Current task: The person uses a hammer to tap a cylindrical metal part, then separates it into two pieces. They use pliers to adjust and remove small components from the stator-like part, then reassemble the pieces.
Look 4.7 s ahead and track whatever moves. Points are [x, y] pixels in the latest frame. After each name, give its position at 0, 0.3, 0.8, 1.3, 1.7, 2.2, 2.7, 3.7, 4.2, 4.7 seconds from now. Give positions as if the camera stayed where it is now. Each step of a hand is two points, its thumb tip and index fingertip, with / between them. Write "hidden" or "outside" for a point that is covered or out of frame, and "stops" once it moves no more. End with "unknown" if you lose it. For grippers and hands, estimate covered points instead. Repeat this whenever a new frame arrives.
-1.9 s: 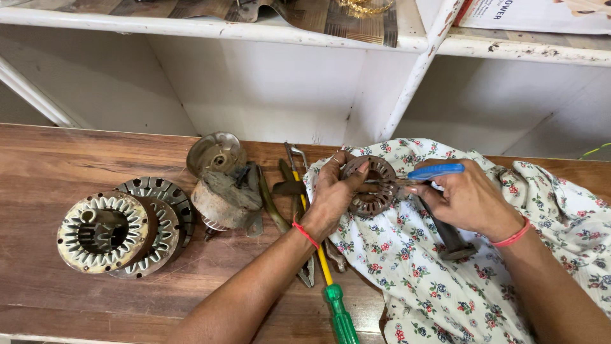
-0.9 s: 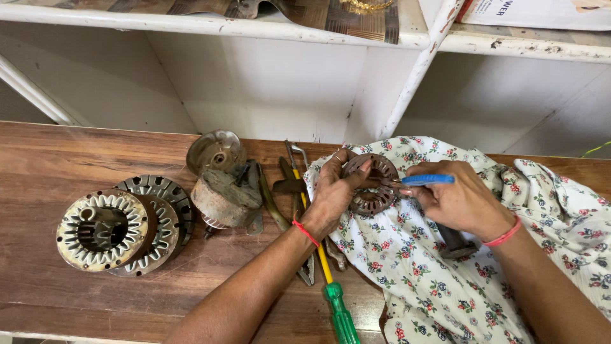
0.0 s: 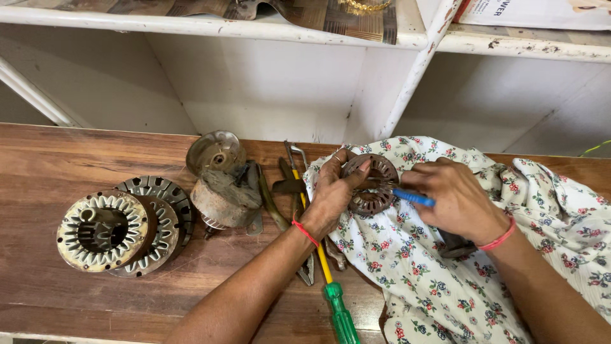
blue-handled cutting pliers: [405, 195] [414, 185] [417, 183] [415, 181] [415, 180] [410, 183] [407, 184] [407, 186] [413, 193] [414, 181]
right hand: [421, 200]/[402, 187] [425, 191]/[415, 183] [414, 193]/[408, 185] [416, 192]/[407, 186] [415, 192]/[410, 183] [413, 192]/[403, 187] [414, 193]/[407, 190] [414, 197]/[401, 188] [422, 200]/[423, 195] [415, 193]/[414, 190]

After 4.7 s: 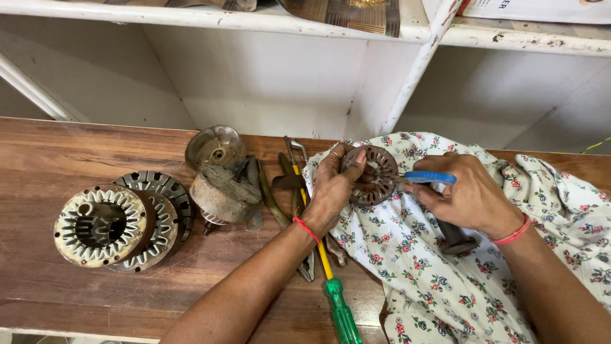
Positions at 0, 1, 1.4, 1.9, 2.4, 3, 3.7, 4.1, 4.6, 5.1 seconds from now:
rusty slotted stator ring: [368, 175] [366, 179] [364, 182] [368, 181] [370, 180] [370, 179] [369, 186] stops
blue-handled cutting pliers: [416, 178] [426, 162] [414, 156] [438, 128] [478, 156] stops
flat-headed metal rod hammer: [452, 232] [452, 232] [452, 232] [452, 232] [452, 232] [475, 197] [449, 158] [509, 150] [459, 150] [494, 176]
left hand: [364, 156]/[366, 158] [354, 149]/[362, 155] [358, 155]/[363, 160] [366, 158]/[369, 161] [368, 157]/[371, 159] [359, 154]/[364, 163] [361, 152]/[365, 166] [364, 152]/[366, 169] [367, 150]/[368, 169] [374, 161]/[375, 169]
right hand: [417, 189]/[416, 186] [422, 180]/[406, 171] [427, 185]/[420, 179] [430, 166]/[431, 166] [436, 191]/[457, 190] [451, 204]/[448, 194] [463, 148]/[458, 145] [500, 140]/[497, 134] [477, 138]/[475, 131] [472, 161]/[467, 156]

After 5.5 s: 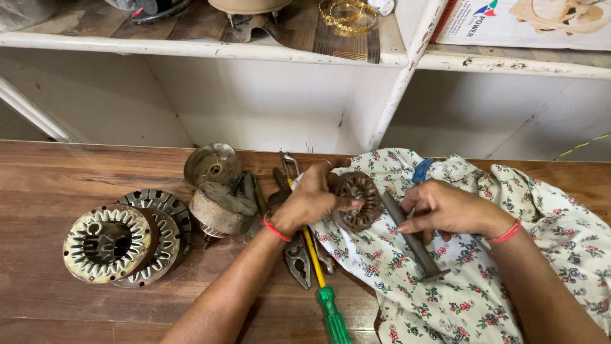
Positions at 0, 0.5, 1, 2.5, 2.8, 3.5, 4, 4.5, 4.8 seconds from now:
rusty slotted stator ring: [355, 201] [345, 198] [361, 201] [359, 201] [358, 202] [359, 202] [359, 204] [373, 201] [363, 194]
blue-handled cutting pliers: [421, 176] [428, 183] [429, 176] [365, 207] [366, 207] [359, 205] [368, 207] [430, 179] [433, 181]
left hand: [354, 207]/[345, 168] [350, 174]/[350, 172] [359, 179]/[364, 180] [358, 176]/[362, 177] [357, 176]/[362, 178] [357, 175]/[361, 180] [353, 173]/[364, 175] [382, 192]/[379, 187] [370, 175]/[359, 166]
right hand: [403, 227]/[404, 219] [418, 189]/[425, 180] [421, 175]/[433, 175] [398, 199]/[400, 194] [394, 203]/[397, 198] [397, 203]/[397, 198] [401, 200]/[400, 197] [436, 153]/[441, 157] [429, 157]/[433, 158]

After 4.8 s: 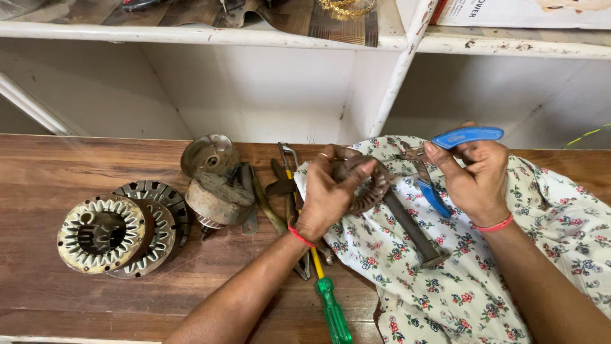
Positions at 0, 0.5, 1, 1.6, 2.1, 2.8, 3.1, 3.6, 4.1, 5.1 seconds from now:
rusty slotted stator ring: [362, 185] [366, 195] [370, 198] [372, 198] [371, 199] [374, 203] [376, 203] [372, 203] [370, 204] [377, 193]
blue-handled cutting pliers: [430, 164] [417, 172] [405, 186] [401, 190] [390, 195] [414, 187] [412, 191] [404, 192] [408, 186] [428, 165]
left hand: [368, 166]/[358, 157] [362, 199]/[368, 167] [369, 193]/[373, 171] [362, 193]/[359, 174] [363, 193]/[362, 176] [364, 200]/[366, 174] [366, 197]/[363, 176] [369, 199]/[359, 180] [362, 172]/[360, 180] [383, 176]/[367, 165]
right hand: [429, 147]/[433, 148] [416, 161]/[421, 160] [402, 169]/[411, 170] [396, 171]/[406, 174] [381, 183]/[398, 193] [419, 166]/[426, 179] [417, 168]/[424, 182] [409, 169]/[425, 188] [415, 167]/[423, 180] [449, 140]/[446, 152]

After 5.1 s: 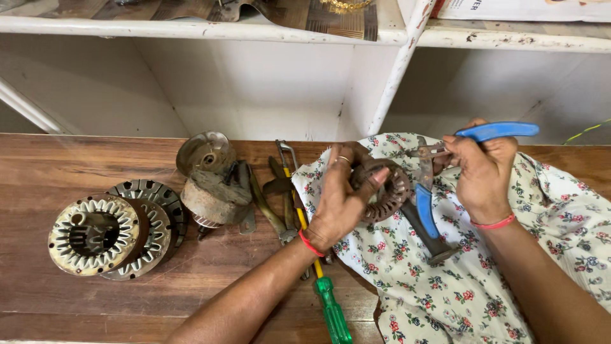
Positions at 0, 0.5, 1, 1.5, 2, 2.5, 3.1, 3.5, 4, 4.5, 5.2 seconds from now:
rusty slotted stator ring: [380, 190] [361, 174] [376, 195] [382, 200] [386, 200] [384, 201] [382, 202] [382, 203] [382, 200] [386, 204] [422, 183]
blue-handled cutting pliers: [432, 162] [424, 173] [418, 174] [414, 168] [414, 162] [410, 160] [410, 161] [418, 174] [383, 169] stops
left hand: [386, 173]/[370, 162] [346, 150]/[346, 157] [372, 191]/[355, 180] [381, 198]/[368, 177] [386, 196]/[368, 171] [375, 196]/[374, 171] [375, 199]/[379, 164] [380, 203]/[376, 174] [376, 211]/[395, 152] [386, 212]/[378, 157] [393, 194]/[393, 189]
right hand: [454, 136]/[451, 149] [421, 154]/[424, 163] [410, 160]/[411, 159] [407, 161]/[409, 161] [408, 159]/[409, 160] [403, 162]/[405, 163] [402, 162]/[405, 163] [415, 157]/[416, 160] [411, 184]/[405, 172] [391, 187]/[377, 181] [433, 158]/[426, 145]

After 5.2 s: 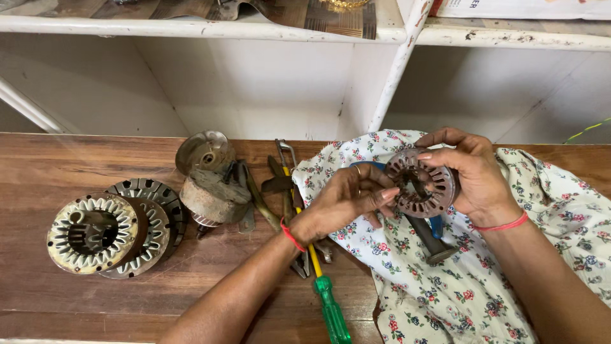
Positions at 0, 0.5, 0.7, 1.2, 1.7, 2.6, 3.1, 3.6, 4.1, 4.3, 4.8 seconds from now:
rusty slotted stator ring: [421, 183] [375, 195] [354, 193] [369, 200] [368, 201] [363, 198] [337, 173] [326, 168] [327, 169] [327, 172] [328, 177]
white floral cloth: [459, 261] [459, 261] [459, 261] [459, 261] [459, 261] [459, 261] [459, 261] [459, 261] [470, 269] [489, 266] [515, 259]
left hand: [392, 193]/[392, 188] [368, 167]/[355, 173] [361, 169]/[343, 190] [359, 174]/[371, 170] [361, 175]/[371, 169] [358, 170]/[365, 163] [321, 144]/[330, 136] [306, 136]/[318, 128] [311, 139]/[320, 135] [310, 143]/[319, 139] [315, 143]/[322, 143]
right hand: [431, 158]/[424, 144] [399, 173]/[390, 161] [399, 180]/[385, 169] [373, 207]/[376, 198] [368, 206]/[370, 196] [385, 196]/[383, 191] [416, 191]/[415, 182] [399, 226]/[418, 206] [450, 217]/[462, 183] [476, 218]/[480, 182] [516, 214]/[526, 184]

